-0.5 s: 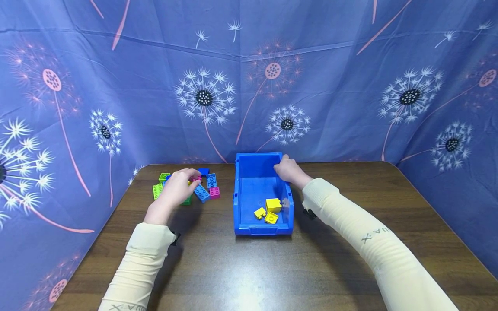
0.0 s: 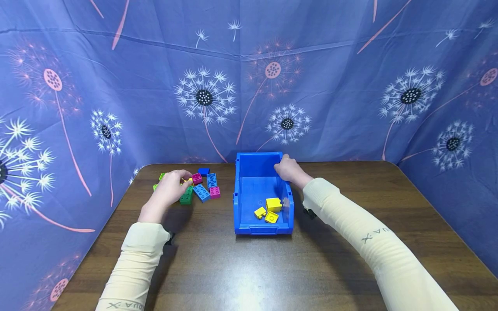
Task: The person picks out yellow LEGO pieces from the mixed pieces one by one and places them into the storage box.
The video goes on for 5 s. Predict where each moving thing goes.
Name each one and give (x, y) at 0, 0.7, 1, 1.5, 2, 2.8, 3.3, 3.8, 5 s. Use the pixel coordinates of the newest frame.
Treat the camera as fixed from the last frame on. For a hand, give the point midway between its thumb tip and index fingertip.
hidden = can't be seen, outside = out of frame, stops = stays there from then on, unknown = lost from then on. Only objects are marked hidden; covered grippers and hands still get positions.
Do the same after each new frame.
left hand: (193, 180) (184, 188) (181, 191) (178, 195) (177, 195) (177, 196) (177, 195) (179, 194) (181, 187)

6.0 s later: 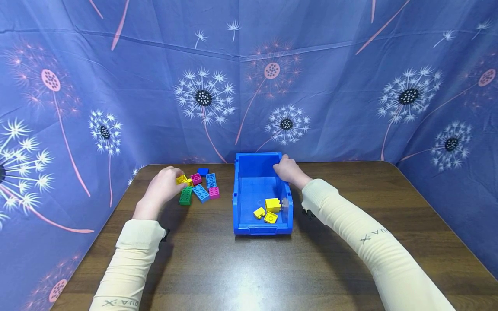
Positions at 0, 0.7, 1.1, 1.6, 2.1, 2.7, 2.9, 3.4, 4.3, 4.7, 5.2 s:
yellow square LEGO brick: (181, 180) (189, 177) (192, 176) (199, 176) (204, 174) (209, 173) (211, 173) (217, 172) (228, 177) (233, 181) (238, 182)
left hand: (187, 180) (195, 177) (200, 177) (205, 176) (211, 175) (218, 174) (220, 173) (225, 172) (236, 179) (242, 182) (247, 184)

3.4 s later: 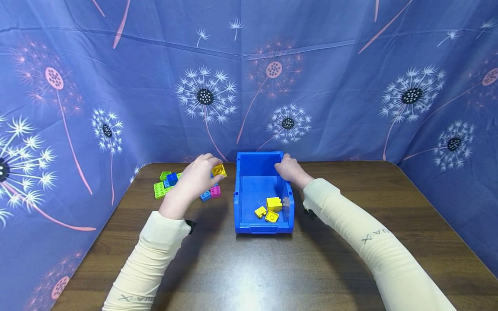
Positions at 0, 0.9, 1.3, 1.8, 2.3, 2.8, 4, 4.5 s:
yellow square LEGO brick: (219, 171) (229, 176) (234, 179) (239, 181) (244, 184) (247, 186) (255, 194) (257, 198)
left hand: (227, 171) (237, 178) (243, 181) (248, 183) (254, 186) (257, 190) (265, 199) (265, 202)

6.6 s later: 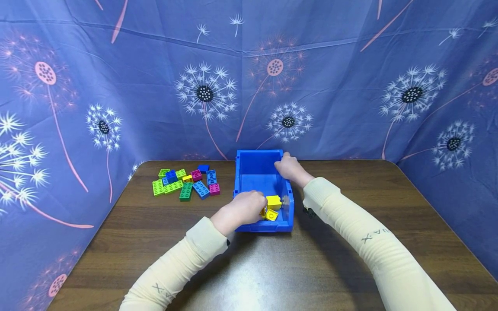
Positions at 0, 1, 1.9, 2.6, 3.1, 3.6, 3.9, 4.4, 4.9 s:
left hand: (269, 215) (270, 216) (270, 216) (273, 216) (274, 213) (277, 210) (278, 210) (279, 207) (272, 201)

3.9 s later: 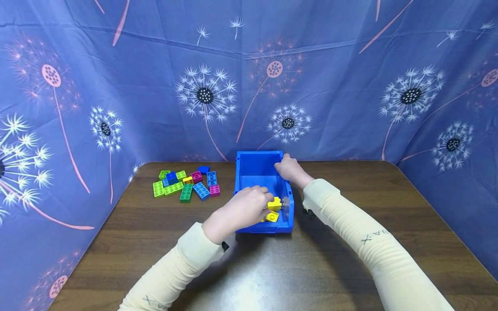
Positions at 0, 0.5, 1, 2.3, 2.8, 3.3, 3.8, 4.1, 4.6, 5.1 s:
left hand: (278, 210) (278, 207) (271, 201) (246, 187) (239, 184) (232, 182) (225, 180) (220, 179) (214, 179) (206, 177)

